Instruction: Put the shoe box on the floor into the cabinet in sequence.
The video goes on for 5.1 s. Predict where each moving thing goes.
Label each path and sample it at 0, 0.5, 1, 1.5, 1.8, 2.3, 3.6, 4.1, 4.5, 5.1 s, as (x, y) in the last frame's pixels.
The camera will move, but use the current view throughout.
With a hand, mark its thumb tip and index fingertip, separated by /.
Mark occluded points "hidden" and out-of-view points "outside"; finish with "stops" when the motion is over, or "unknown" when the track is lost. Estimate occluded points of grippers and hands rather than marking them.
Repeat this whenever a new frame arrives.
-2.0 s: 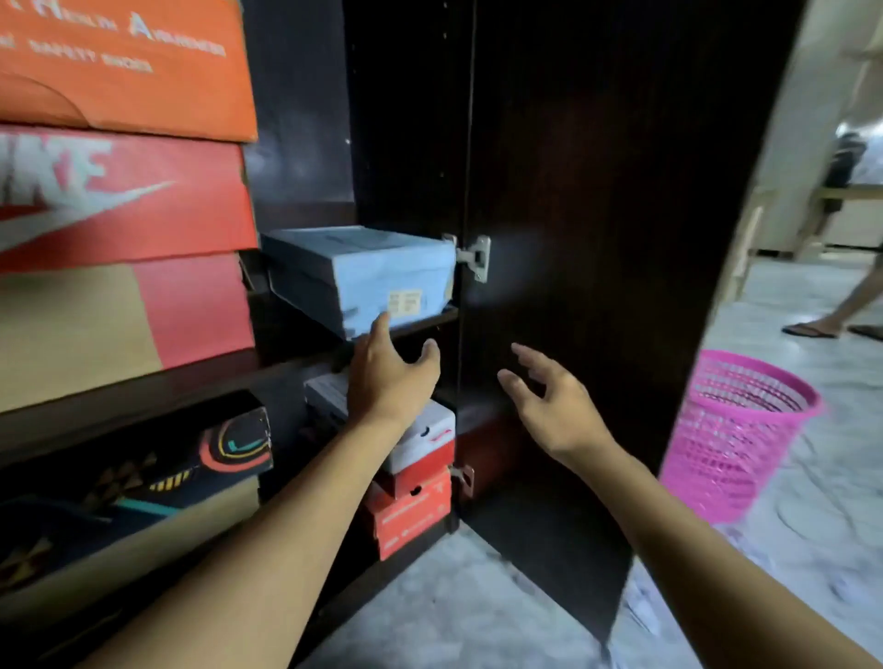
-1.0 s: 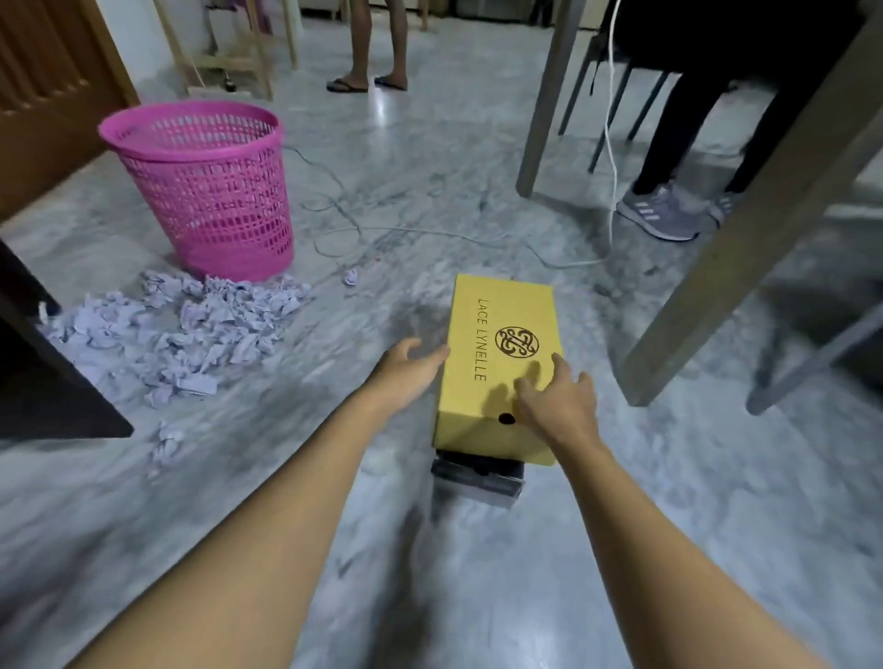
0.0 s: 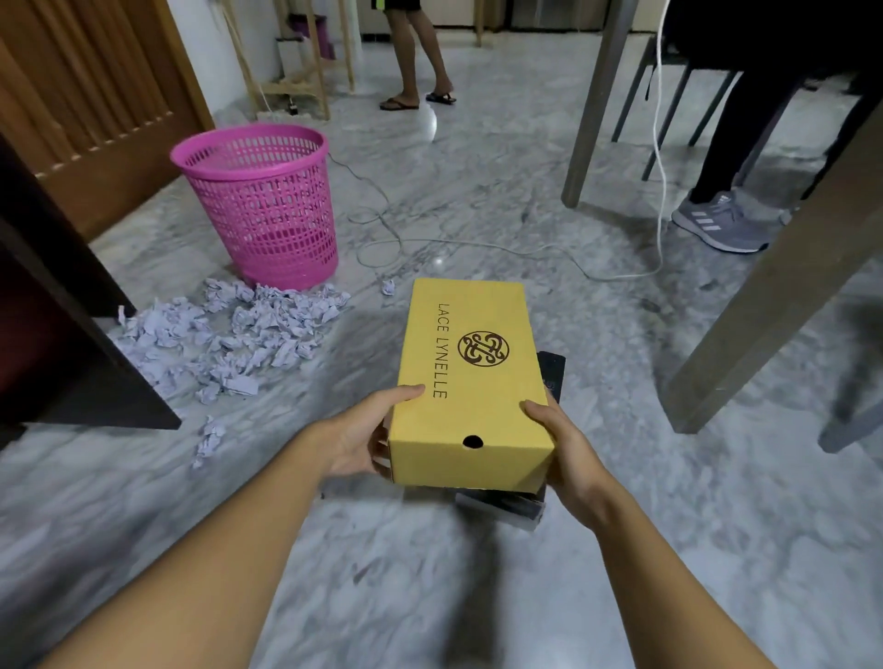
yellow shoe box: (469, 379) (224, 417) outside hidden hidden hidden hidden hidden hidden hidden
black Skechers shoe box: (510, 503) (510, 503) (510, 503) (510, 503) (510, 503) (510, 503) (510, 503) (510, 503) (513, 425) (474, 471)
left hand: (427, 387)/(432, 412) (131, 428)/(183, 446) outside unknown
right hand: (522, 406)/(514, 380) (312, 371)/(299, 392) outside unknown

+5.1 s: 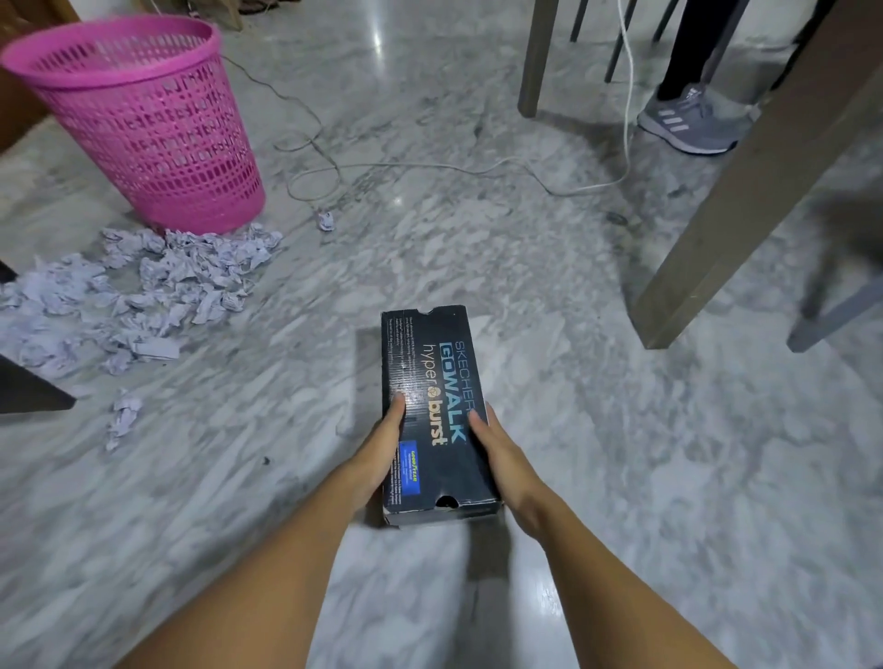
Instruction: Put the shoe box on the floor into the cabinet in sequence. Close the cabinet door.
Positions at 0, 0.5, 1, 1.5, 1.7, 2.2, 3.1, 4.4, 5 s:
black Skechers shoe box: (436, 414) (322, 370) outside hidden hidden hidden hidden hidden hidden
left hand: (402, 391)/(431, 413) (291, 350)/(318, 393) outside unknown
right hand: (464, 411)/(467, 397) (362, 369)/(354, 327) outside unknown

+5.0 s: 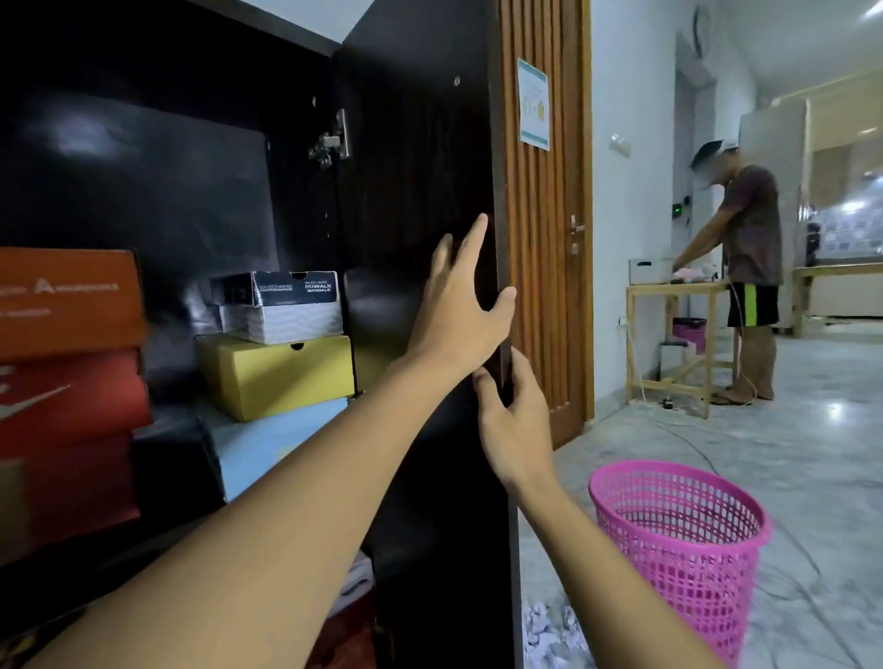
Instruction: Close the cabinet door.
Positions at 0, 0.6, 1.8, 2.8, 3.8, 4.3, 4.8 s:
dark wooden cabinet door: (421, 297) (275, 313) (270, 323) outside stops
left hand: (511, 284)/(482, 208) (187, 313)/(145, 231) (111, 328)/(91, 277) unknown
right hand: (481, 367)/(483, 342) (161, 445)/(198, 364) (126, 433)/(146, 352) unknown

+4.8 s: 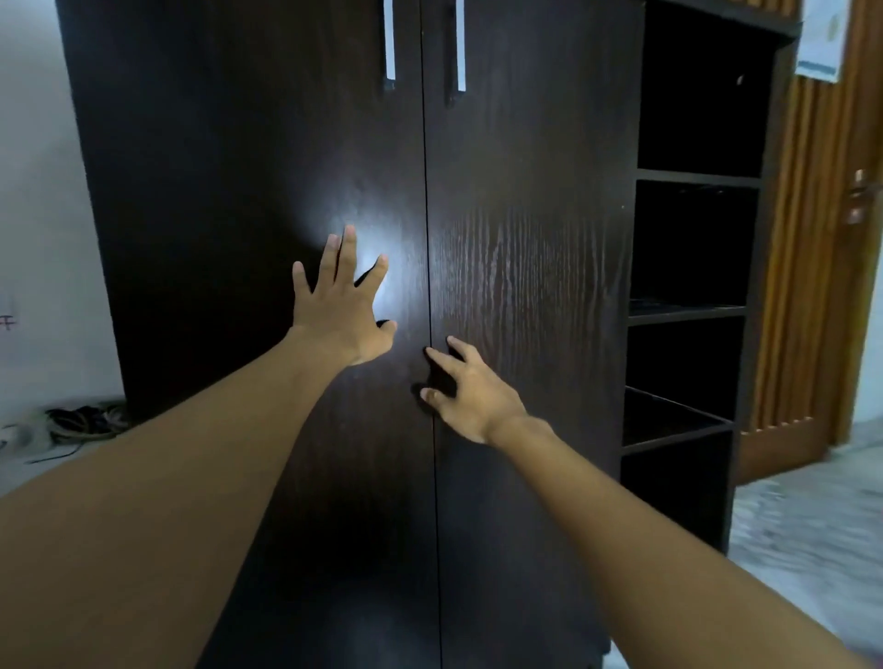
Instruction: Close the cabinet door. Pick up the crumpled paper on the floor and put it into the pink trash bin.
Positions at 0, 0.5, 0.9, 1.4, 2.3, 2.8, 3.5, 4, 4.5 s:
left hand: (394, 319)/(380, 250) (678, 513)/(653, 486) outside/(840, 623) outside outside outside outside outside outside
right hand: (425, 387)/(430, 341) (730, 596)/(705, 567) outside outside outside outside outside outside outside

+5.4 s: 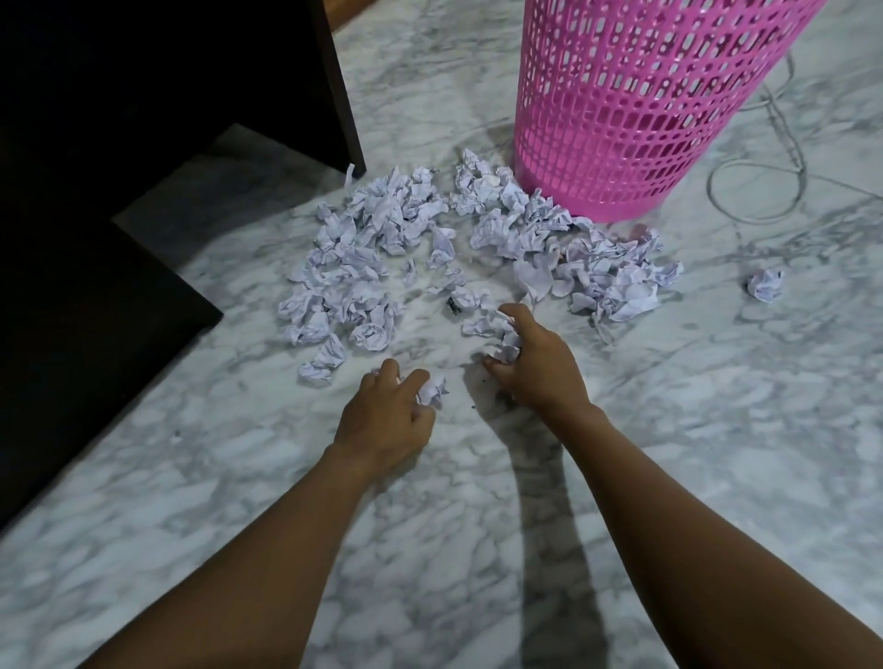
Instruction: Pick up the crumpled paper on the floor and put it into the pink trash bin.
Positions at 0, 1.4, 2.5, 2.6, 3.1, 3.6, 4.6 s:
handful of crumpled paper: (425, 392) (503, 312) (538, 268) (568, 223) outside hidden hidden
handful of crumpled paper: (502, 339) (579, 264) (624, 266) (654, 228) outside outside hidden
left hand: (423, 408)/(424, 377) (509, 314)/(492, 300) (540, 275)/(535, 263) (569, 231)/(562, 232) outside outside (648, 174)/(598, 135)
right hand: (483, 357)/(496, 313) (564, 268)/(578, 258) (610, 283)/(613, 266) (633, 245)/(637, 237) outside outside (748, 248)/(775, 224)

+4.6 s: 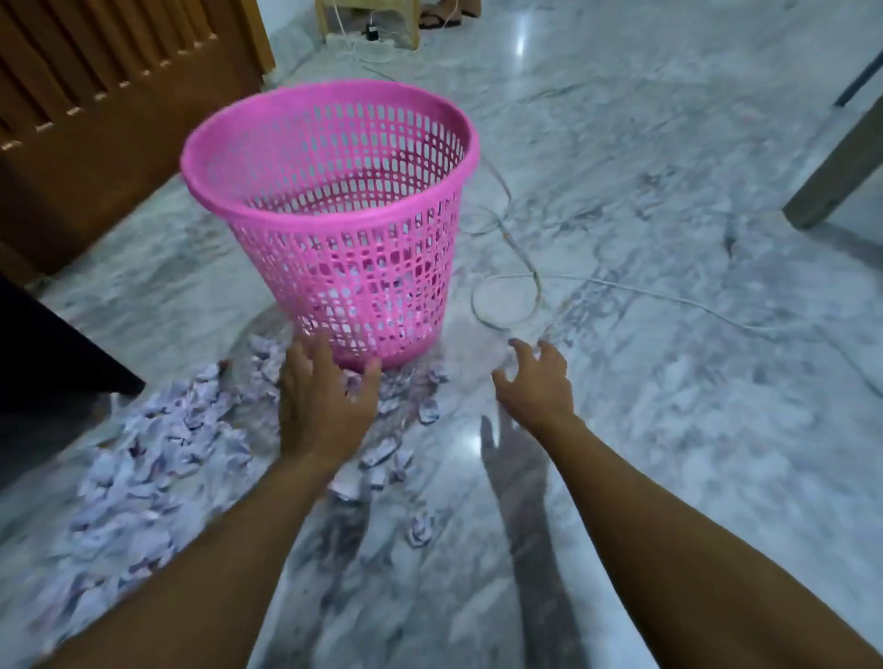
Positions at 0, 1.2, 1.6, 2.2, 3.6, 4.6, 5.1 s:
handful of crumpled paper: (373, 462) (386, 435) (388, 435) (350, 417) (310, 412) (263, 386) (213, 342)
crumpled paper wad: hidden (442, 378) (452, 409) (431, 498) (380, 404) (326, 400) hidden
left hand: (374, 361)/(328, 332) (394, 455)/(388, 434) (410, 439)/(392, 433) (356, 422)/(362, 421) (335, 425)/(317, 415) (301, 396)/(269, 393) (233, 341)/(236, 344)
right hand: (497, 370)/(512, 341) (434, 379)/(433, 372) (447, 413)/(453, 411) (420, 501)/(433, 500) (372, 410)/(374, 390) (308, 404)/(325, 393) unknown

